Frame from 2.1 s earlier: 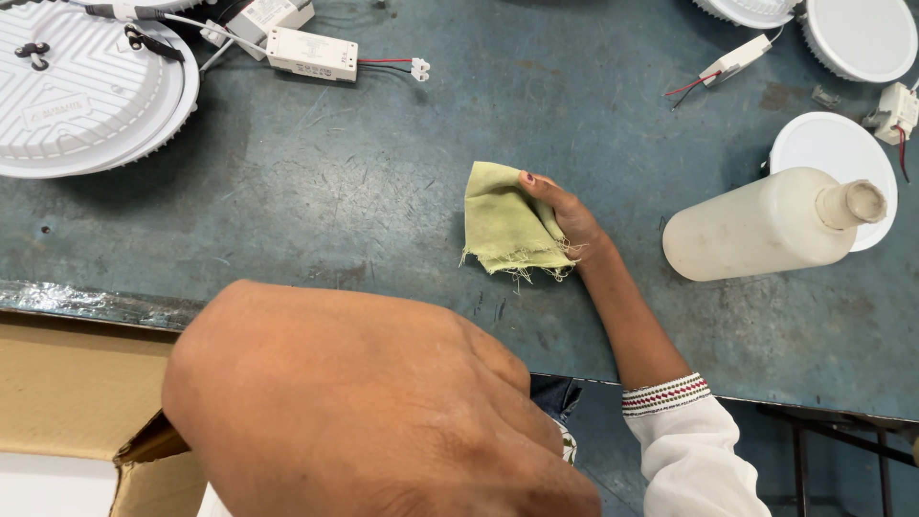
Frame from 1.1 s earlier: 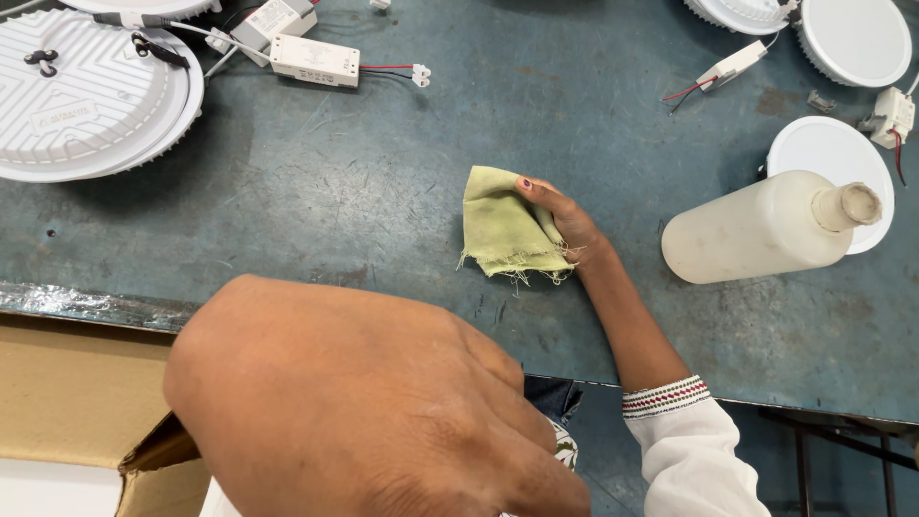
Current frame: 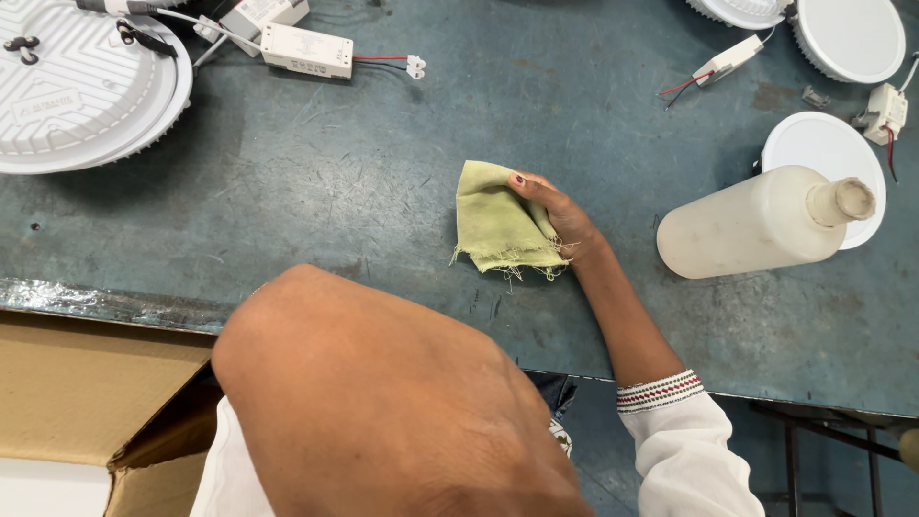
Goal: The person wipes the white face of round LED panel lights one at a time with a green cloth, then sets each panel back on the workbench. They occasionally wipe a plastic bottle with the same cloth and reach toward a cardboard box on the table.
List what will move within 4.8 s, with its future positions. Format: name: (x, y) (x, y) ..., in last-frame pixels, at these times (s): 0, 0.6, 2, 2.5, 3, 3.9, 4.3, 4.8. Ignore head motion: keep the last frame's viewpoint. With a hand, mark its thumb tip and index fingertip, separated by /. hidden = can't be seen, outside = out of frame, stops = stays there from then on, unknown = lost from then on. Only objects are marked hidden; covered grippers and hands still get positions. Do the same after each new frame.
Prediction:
green cloth: (500, 221) (501, 220) (499, 226) (500, 222) (497, 230) (492, 229) (504, 220) (628, 116)
large round white LED panel: hidden hidden (412, 19) (412, 19) (412, 19) (429, 4) (465, 17) (534, 140)
left hand: outside (488, 490)/(507, 476) outside/(532, 516) outside/(522, 454) outside outside (405, 18)/(394, 15) (446, 97)/(449, 95)
right hand: (515, 178)/(488, 183) (516, 180)/(486, 185) (510, 186)/(483, 189) (511, 183)/(484, 184) (507, 189)/(483, 192) (500, 190)/(475, 191) (528, 169)/(502, 168) (624, 153)/(608, 135)

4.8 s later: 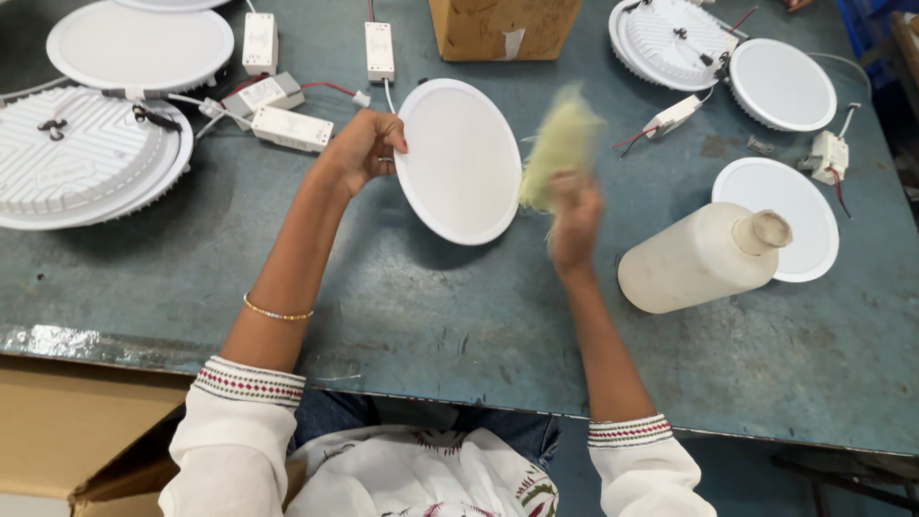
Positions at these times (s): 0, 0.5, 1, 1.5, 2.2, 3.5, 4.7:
green cloth: (560, 148) (478, 197) (357, 160) (331, 201) (312, 223) (396, 140) (374, 257)
large round white LED panel: (458, 161) (416, 180) (375, 158) (359, 151) (365, 158) (274, 151) (265, 149)
left hand: (402, 138)/(405, 137) (382, 144)/(408, 145) (340, 113)/(383, 108) (312, 100)/(381, 112) (318, 101)/(394, 120) (296, 136)/(317, 111) (287, 140)/(309, 105)
right hand: (558, 178)/(547, 166) (476, 195)/(486, 177) (355, 170)/(361, 114) (328, 215)/(312, 162) (318, 230)/(293, 180) (396, 145)/(420, 106) (384, 248)/(401, 207)

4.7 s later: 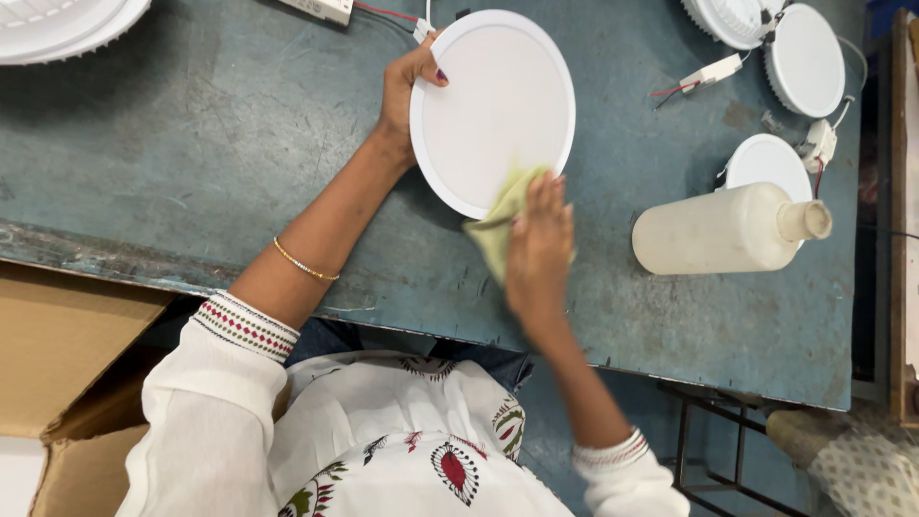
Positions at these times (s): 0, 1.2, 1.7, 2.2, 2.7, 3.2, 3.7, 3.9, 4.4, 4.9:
green cloth: (507, 223) (539, 230) (570, 208) (563, 202) (634, 178) (623, 160) (456, 168) (455, 85) (549, 122) (534, 59)
large round white LED panel: (492, 113) (505, 104) (503, 103) (502, 102) (501, 101) (504, 104) (516, 105) (517, 107) (516, 114) (498, 128)
left hand: (441, 76)/(471, 37) (456, 59)/(461, 42) (456, 55)/(459, 42) (456, 54)/(459, 42) (455, 51)/(458, 38) (457, 48)/(462, 39) (434, 21)/(498, 34) (421, 22)/(481, 16) (457, 41)/(489, 38) (438, 56)/(470, 45)
right hand: (524, 216)/(542, 175) (560, 218)/(568, 198) (570, 170)/(575, 158) (573, 144)/(562, 140) (672, 136)/(646, 136) (658, 126)/(635, 111) (453, 148)/(461, 86) (440, 67)/(442, 8) (554, 112)/(584, 76) (543, 38)/(543, 24)

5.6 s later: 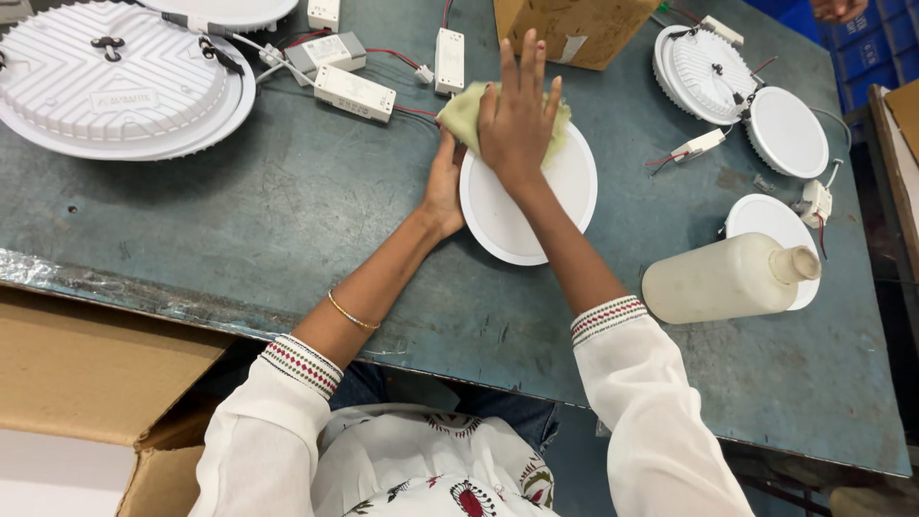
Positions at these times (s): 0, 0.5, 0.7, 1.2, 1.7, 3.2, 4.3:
green cloth: (481, 115) (457, 158) (480, 103) (460, 278) (613, 202) (545, 164) (569, 184)
large round white LED panel: (528, 190) (524, 182) (516, 194) (515, 189) (515, 190) (505, 204) (313, 215)
left hand: (445, 124)/(491, 113) (428, 124)/(478, 114) (434, 123)/(488, 126) (416, 113)/(485, 129) (429, 113)/(485, 127) (467, 161)/(470, 129) (367, 194)/(290, 143)
right hand: (491, 92)/(504, 41) (453, 142)/(460, 98) (479, 83)/(495, 44) (453, 270)/(448, 226) (632, 188)/(619, 172) (563, 150)/(558, 165) (593, 160)/(590, 181)

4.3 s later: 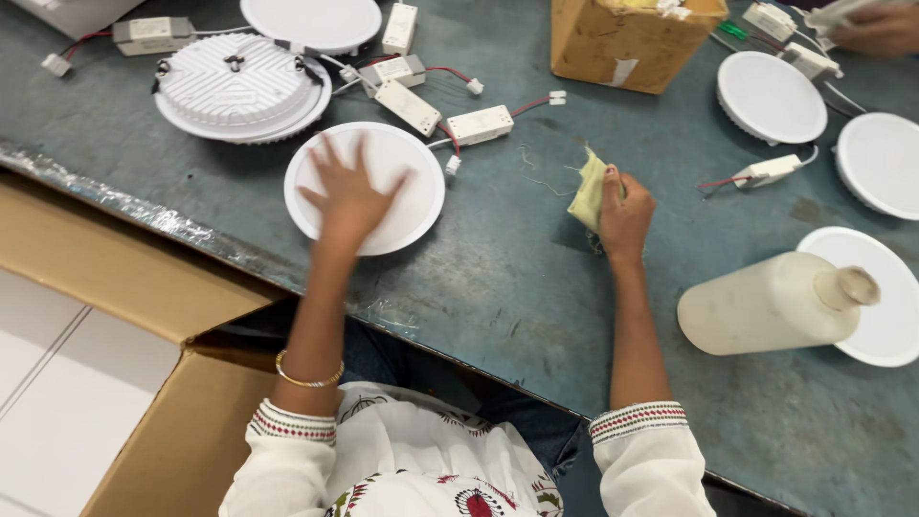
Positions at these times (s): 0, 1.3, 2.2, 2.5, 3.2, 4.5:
green cloth: (590, 191) (581, 188) (577, 143) (554, 117) (543, 128) outside
large round white LED panel: (365, 188) (245, 128) stops
left hand: (411, 182)/(362, 140) (554, 212)/(529, 164) (537, 143)/(534, 119) (523, 112)/(537, 91) (534, 159)/(540, 117) (480, 151)/(496, 154)
right hand: (611, 169)/(612, 190) (619, 167)/(577, 136) (581, 153)/(584, 139) (544, 164)/(551, 139) (532, 170)/(519, 169) (909, 273)/outside

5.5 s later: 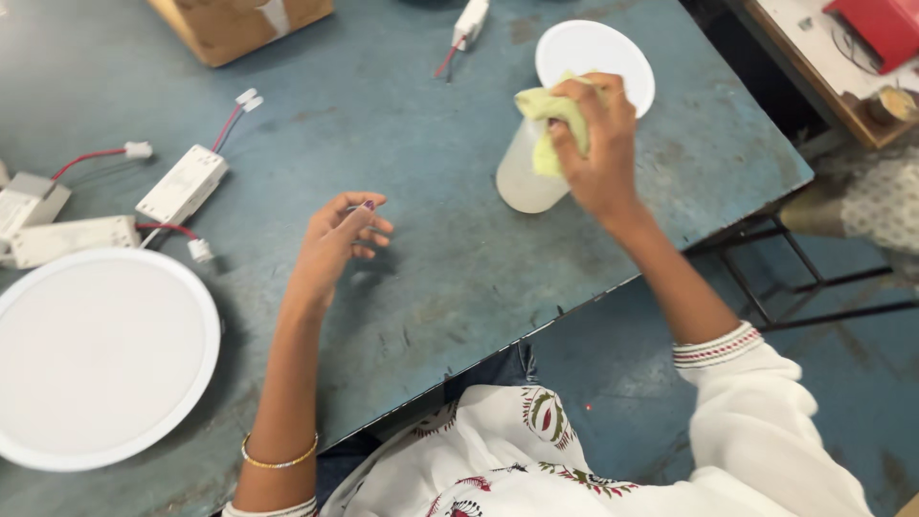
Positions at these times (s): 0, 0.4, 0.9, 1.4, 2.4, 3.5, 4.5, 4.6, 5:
green cloth: (557, 121) (541, 152) (508, 172) (406, 261) (452, 266) (448, 263) (400, 269) (398, 269) (380, 288)
translucent plastic bottle: (538, 168) (569, 187) (555, 215) (500, 248) (376, 323) (319, 333) (243, 362) (240, 364) (234, 368)
small round white LED panel: (595, 63) (595, 63) (595, 63) (595, 63) (583, 72) (590, 43) (434, 120) stops
left hand: (369, 207)/(379, 203) (386, 227)/(391, 213) (393, 231)/(403, 218) (346, 254)/(366, 167) (414, 302)/(434, 275) (423, 292)/(440, 259) (326, 230)/(362, 196) (293, 206)/(330, 182) (242, 205)/(279, 186)
right hand: (553, 132)/(554, 96) (539, 167)/(551, 142) (491, 187)/(508, 169) (386, 300)/(393, 208) (549, 109)/(571, 70) (599, 59)/(617, 54) (411, 278)/(367, 205) (400, 277)/(360, 218) (403, 310)/(346, 267)

